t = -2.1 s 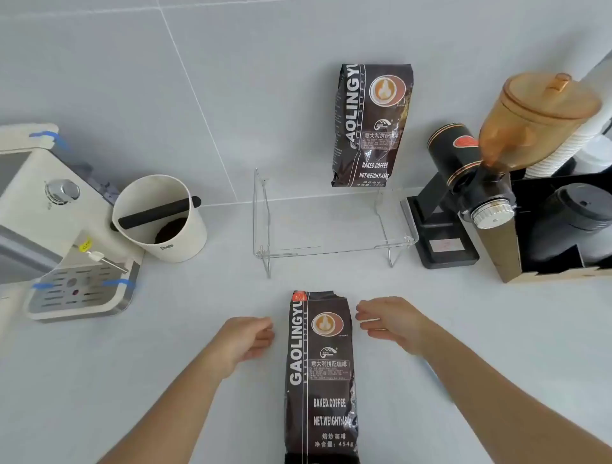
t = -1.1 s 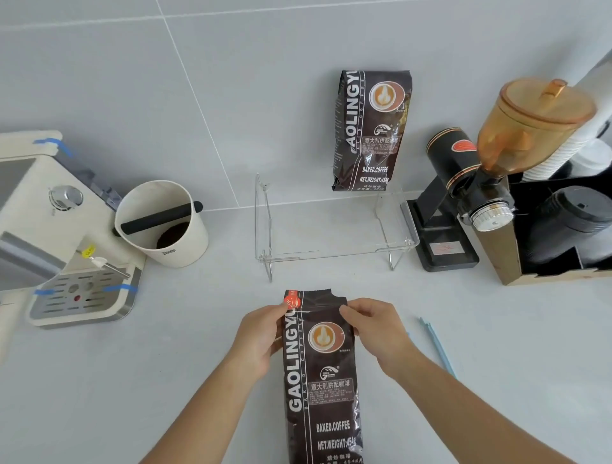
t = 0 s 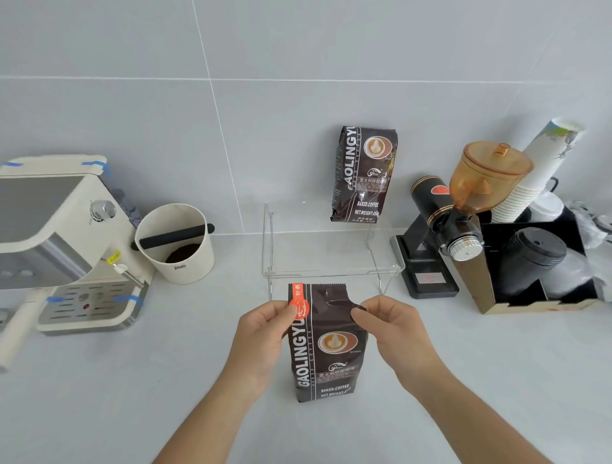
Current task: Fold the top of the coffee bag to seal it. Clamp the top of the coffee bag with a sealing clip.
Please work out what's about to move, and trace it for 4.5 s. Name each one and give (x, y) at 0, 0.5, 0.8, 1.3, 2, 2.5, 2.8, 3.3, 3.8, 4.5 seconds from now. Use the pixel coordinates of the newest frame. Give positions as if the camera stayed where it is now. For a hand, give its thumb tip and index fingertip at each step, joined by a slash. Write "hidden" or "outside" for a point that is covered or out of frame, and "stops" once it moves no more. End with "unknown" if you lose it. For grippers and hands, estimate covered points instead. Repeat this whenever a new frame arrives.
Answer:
dark brown coffee bag: (327, 346) (325, 344) (325, 345) (325, 352) (328, 363) (327, 369) stops
light blue sealing clip: (425, 381) (425, 381) (425, 381) (425, 381) (425, 381) (425, 381) (425, 381) (425, 381) (421, 380) (426, 350)
left hand: (296, 308)/(309, 313) (295, 296)/(307, 304) (295, 301)/(291, 292) (302, 314)/(304, 316) (309, 336)/(315, 312) (303, 339)/(311, 338) (298, 336)/(310, 333) (296, 339)/(306, 337) (299, 346)/(306, 343) (295, 340)/(304, 335)
right hand: (352, 313)/(355, 320) (344, 296)/(350, 289) (342, 302)/(338, 292) (340, 310)/(336, 315) (339, 317)/(335, 322) (350, 340)/(344, 340) (363, 340)/(357, 338) (438, 370)/(431, 369) (447, 412)/(440, 415) (462, 369)/(458, 372)

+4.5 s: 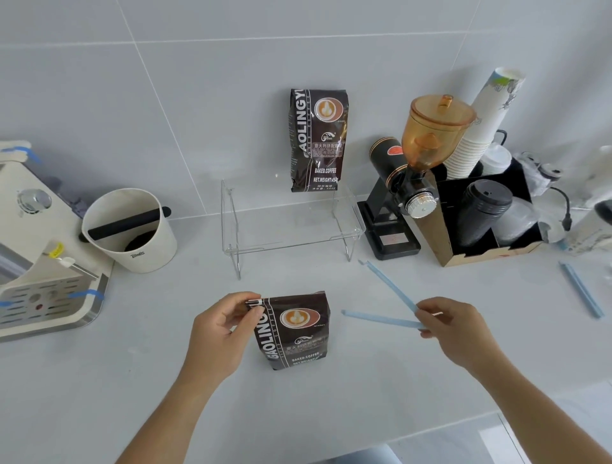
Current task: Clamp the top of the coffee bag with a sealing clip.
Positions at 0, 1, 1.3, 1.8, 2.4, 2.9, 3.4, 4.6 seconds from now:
light blue sealing clip: (390, 304) (268, 310) (265, 306) (265, 297) (261, 303) (258, 311) (261, 309) (273, 290)
left hand: (257, 309)/(264, 303) (254, 304)/(261, 298) (254, 303)/(261, 299) (247, 295)/(245, 320) (249, 316)/(253, 278) (247, 320)/(232, 317) (247, 311)/(227, 319) (271, 344)/(269, 320)
right hand: (420, 316)/(416, 319) (324, 286)/(317, 293) (327, 309)/(315, 293) (323, 307)/(315, 294) (325, 311)/(316, 298) (323, 311)/(314, 301) (319, 305)/(320, 301) (321, 329)/(312, 322)

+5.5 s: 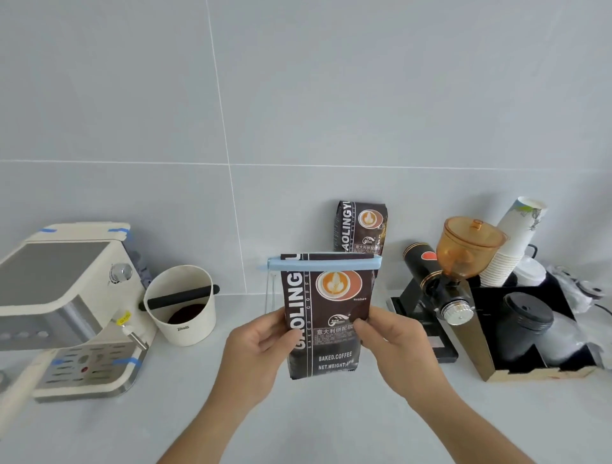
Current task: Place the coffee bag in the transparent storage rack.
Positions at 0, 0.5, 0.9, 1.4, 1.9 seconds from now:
dark brown coffee bag: (326, 315) (314, 237) (305, 225) (300, 237) (301, 236)
light blue sealing clip: (324, 263) (309, 185) (300, 181) (297, 203) (297, 200)
left hand: (294, 335)/(301, 312) (285, 252)/(294, 233) (283, 235)/(289, 219) (282, 245)/(287, 233) (286, 242)/(291, 228)
right hand: (359, 322)/(341, 315) (343, 245)/(328, 235) (330, 230)/(318, 223) (320, 239)/(309, 235) (317, 237)/(307, 231)

